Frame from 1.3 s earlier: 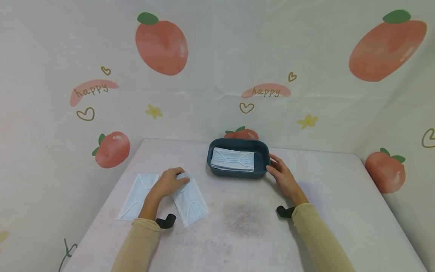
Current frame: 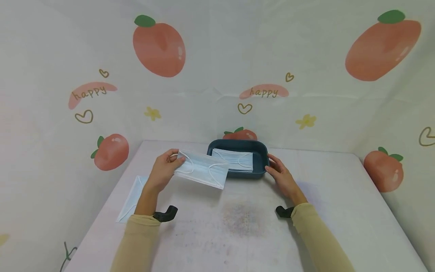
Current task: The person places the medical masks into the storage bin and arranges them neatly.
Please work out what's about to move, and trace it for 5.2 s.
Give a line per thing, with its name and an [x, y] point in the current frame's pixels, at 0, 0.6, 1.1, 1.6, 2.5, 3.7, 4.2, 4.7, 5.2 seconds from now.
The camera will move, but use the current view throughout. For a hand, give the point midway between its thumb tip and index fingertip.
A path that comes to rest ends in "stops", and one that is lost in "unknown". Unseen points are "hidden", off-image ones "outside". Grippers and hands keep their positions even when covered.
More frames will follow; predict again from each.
light blue medical mask: [201, 169] [212, 152] [226, 150] [231, 153] [233, 157] stops
left hand: [181, 156] [191, 142] [206, 140] [213, 141] [215, 144] [214, 147] [203, 151] [182, 154] [161, 162]

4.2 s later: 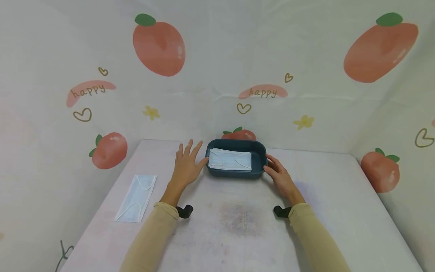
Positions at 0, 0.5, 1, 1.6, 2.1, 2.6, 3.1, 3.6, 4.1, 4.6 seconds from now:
light blue medical mask: [136, 198] [136, 198] [136, 198] [136, 198] [136, 198] [139, 197] [146, 197] [150, 197] [153, 203] [156, 204]
left hand: [202, 150] [181, 154] [160, 161] [141, 171] [132, 179] [133, 182] [136, 181] [141, 184] [140, 184] [145, 184]

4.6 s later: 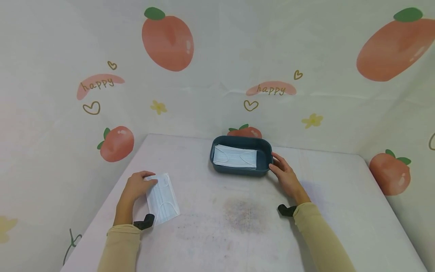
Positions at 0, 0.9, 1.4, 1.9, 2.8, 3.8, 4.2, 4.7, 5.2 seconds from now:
light blue medical mask: [162, 198] [175, 179] [181, 163] [194, 151] [220, 142] [236, 148] [237, 151] [238, 154] hidden
left hand: [151, 178] [154, 168] [160, 159] [171, 150] [199, 139] [218, 142] stops

